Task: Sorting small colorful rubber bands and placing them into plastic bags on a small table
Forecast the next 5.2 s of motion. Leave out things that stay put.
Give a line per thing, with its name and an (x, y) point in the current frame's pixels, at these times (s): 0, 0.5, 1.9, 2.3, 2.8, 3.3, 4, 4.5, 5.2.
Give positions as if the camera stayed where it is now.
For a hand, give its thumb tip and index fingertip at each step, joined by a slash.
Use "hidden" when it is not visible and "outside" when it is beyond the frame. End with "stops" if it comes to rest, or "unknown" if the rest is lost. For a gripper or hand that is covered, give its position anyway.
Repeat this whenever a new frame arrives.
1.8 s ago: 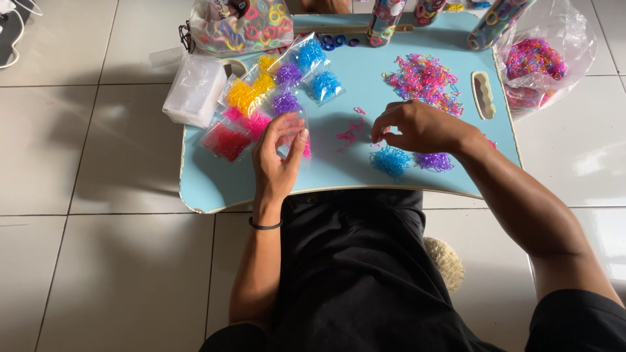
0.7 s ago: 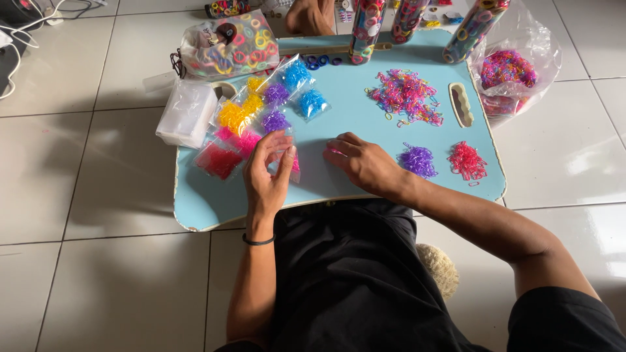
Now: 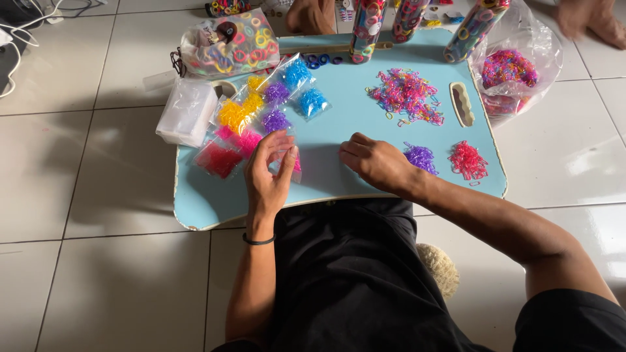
small bunch of pink rubber bands: (335, 134) (334, 118) (289, 147) hidden hidden hidden hidden hidden hidden
few loose pink rubber bands: hidden (354, 155) (354, 155) (354, 155) (354, 155) (356, 154) (358, 153) (351, 146) (307, 144)
left hand: (295, 149)/(285, 132) (305, 160)/(291, 138) (320, 168)/(293, 132) (311, 162)/(291, 132) (308, 159)/(291, 130) (310, 160)/(293, 131) (310, 162)/(294, 133) (311, 162)/(295, 134) (320, 172)/(305, 137)
right hand: (348, 156)/(345, 159) (337, 119)/(333, 111) (299, 148)/(284, 140) (351, 138)/(333, 129) (360, 157)/(351, 155) (362, 147)/(352, 147) (365, 154)/(357, 151) (363, 154)/(355, 146) (319, 141)/(313, 140)

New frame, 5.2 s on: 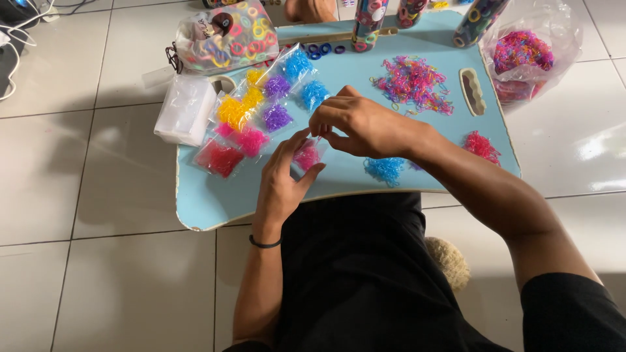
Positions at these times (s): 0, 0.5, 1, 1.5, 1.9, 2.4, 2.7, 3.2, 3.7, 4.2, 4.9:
small clear bag of pink rubber bands: (308, 154) (314, 157) (300, 153) (313, 155) (360, 119) (404, 91) (407, 93) (385, 89) (381, 91) (383, 94) (384, 97)
left hand: (326, 165)/(310, 129) (333, 171)/(305, 126) (310, 157)/(306, 147) (324, 164)/(316, 150) (370, 133)/(365, 121) (402, 104)/(400, 103) (406, 108)/(404, 108) (385, 95)/(386, 92) (380, 97)/(380, 94) (381, 99)/(381, 98) (383, 103)/(381, 103)
right hand: (325, 132)/(319, 132) (320, 147)/(319, 147) (334, 150)/(332, 126) (334, 161)/(332, 155) (381, 132)/(378, 121) (417, 105)/(415, 102) (419, 105)/(419, 101) (476, 107)/(481, 85) (446, 107)/(445, 99) (437, 92)/(437, 93) (462, 68)/(457, 72)

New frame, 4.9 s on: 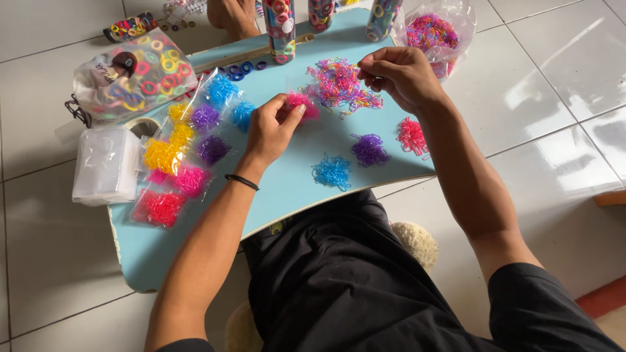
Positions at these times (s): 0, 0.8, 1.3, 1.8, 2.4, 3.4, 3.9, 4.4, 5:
small clear bag of pink rubber bands: (301, 105) (313, 110) (316, 111) (317, 111) (315, 106) (315, 107) stops
left hand: (302, 110)/(300, 111) (312, 116)/(313, 112) (315, 115)/(314, 109) (317, 119)/(311, 117) (315, 117)/(312, 109) (315, 118)/(312, 109) (315, 117)/(310, 110) (315, 118)/(311, 110) (314, 120)/(314, 116)
right hand: (367, 62)/(364, 67) (326, 91)/(328, 90) (324, 98)/(326, 97) (334, 79)/(330, 75) (364, 73)/(364, 61) (368, 62)/(363, 56) (356, 67)/(355, 59) (364, 69)/(359, 59) (333, 88)/(323, 75)

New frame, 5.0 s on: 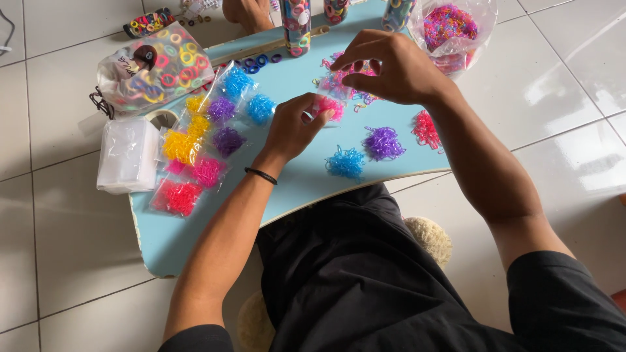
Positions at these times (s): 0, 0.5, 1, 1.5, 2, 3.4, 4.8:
small clear bag of pink rubber bands: (330, 106) (313, 94) (312, 92) (311, 92) (311, 92) (321, 101) (301, 88)
left hand: (326, 115)/(326, 111) (317, 101)/(313, 93) (317, 100)/(311, 92) (316, 100)/(311, 93) (315, 99)/(311, 90) (321, 109)/(319, 101) (305, 93)/(299, 87)
right hand: (345, 83)/(335, 70) (361, 62)/(357, 55) (341, 87)/(343, 77) (349, 78)/(347, 70) (342, 87)/(343, 82) (351, 62)/(346, 56) (349, 92)/(345, 88)

